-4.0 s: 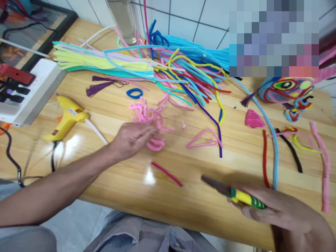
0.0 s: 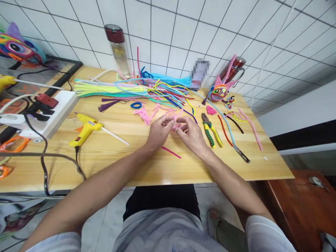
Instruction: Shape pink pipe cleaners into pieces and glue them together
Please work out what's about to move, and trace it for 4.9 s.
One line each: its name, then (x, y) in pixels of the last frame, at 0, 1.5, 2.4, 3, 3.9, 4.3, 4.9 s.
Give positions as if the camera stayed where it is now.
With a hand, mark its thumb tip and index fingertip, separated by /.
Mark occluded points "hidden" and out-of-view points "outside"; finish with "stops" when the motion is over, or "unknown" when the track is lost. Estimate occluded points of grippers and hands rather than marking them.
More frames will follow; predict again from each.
yellow hot glue gun: (88, 126) (88, 126) (133, 116) (165, 137) (167, 138) stops
looped pink pipe cleaner piece: (174, 123) (179, 120) (177, 117) stops
left hand: (174, 121)/(175, 122) (128, 116)/(128, 119) (134, 127)/(125, 119) (163, 144)/(159, 138) (160, 145)/(160, 139) stops
right hand: (175, 127)/(176, 122) (179, 120)/(180, 121) (179, 120)/(177, 119) (181, 119)/(176, 120) (180, 121)/(176, 121) stops

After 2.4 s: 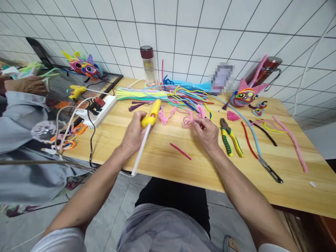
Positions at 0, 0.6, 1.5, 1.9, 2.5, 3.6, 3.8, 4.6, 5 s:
yellow hot glue gun: (152, 115) (177, 137) (179, 139) stops
left hand: (152, 124)/(146, 117) (175, 143)/(172, 137) (172, 144)/(173, 138) stops

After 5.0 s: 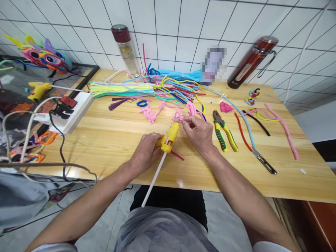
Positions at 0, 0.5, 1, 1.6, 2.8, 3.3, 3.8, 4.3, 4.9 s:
yellow hot glue gun: (170, 139) (170, 139) (172, 139) (168, 136) (171, 137) (140, 121) (113, 122) (108, 125) (108, 125)
looped pink pipe cleaner piece: (181, 115) (180, 115) (181, 116) (181, 113) (181, 114) (184, 112) (182, 115) (179, 112) (174, 116)
left hand: (160, 146)/(162, 139) (162, 146)/(164, 140) (165, 146)/(166, 140) (163, 144)/(162, 138) (165, 145)/(165, 138) (136, 133)/(137, 124) (109, 132)/(111, 128) (130, 126)/(132, 125) (167, 118)/(171, 117)
right hand: (185, 121)/(181, 122) (185, 121)/(181, 121) (184, 121)/(183, 119) (185, 120)/(183, 120) (185, 120)/(183, 119) (187, 118)/(188, 115) (185, 120)/(186, 118) (184, 118)/(181, 120) (180, 120)/(175, 121)

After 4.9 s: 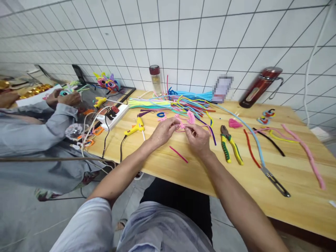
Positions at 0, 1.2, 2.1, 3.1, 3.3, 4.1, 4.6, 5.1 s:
looped pink pipe cleaner piece: (183, 124) (183, 135) (179, 133) (182, 137) (179, 136) (180, 135) (179, 134) (184, 136)
left hand: (178, 126)/(180, 125) (176, 130)/(177, 133) (177, 128)/(173, 131) (178, 130)/(176, 135) (179, 129)/(175, 134) (180, 131)/(176, 136) (182, 125)/(176, 135) (183, 130)/(177, 135)
right hand: (187, 127)/(184, 128) (186, 132)/(187, 135) (183, 129)/(185, 130) (184, 128)/(186, 132) (180, 129)/(184, 130) (184, 132)/(184, 135) (180, 130)/(183, 133) (185, 128)/(187, 131)

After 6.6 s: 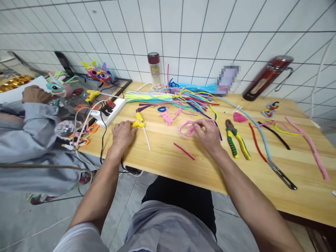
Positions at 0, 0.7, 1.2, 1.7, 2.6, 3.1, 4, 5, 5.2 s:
yellow hot glue gun: (139, 122) (171, 136) (176, 140) stops
left hand: (138, 127)/(133, 126) (161, 143)/(162, 136) (167, 146)/(169, 140) stops

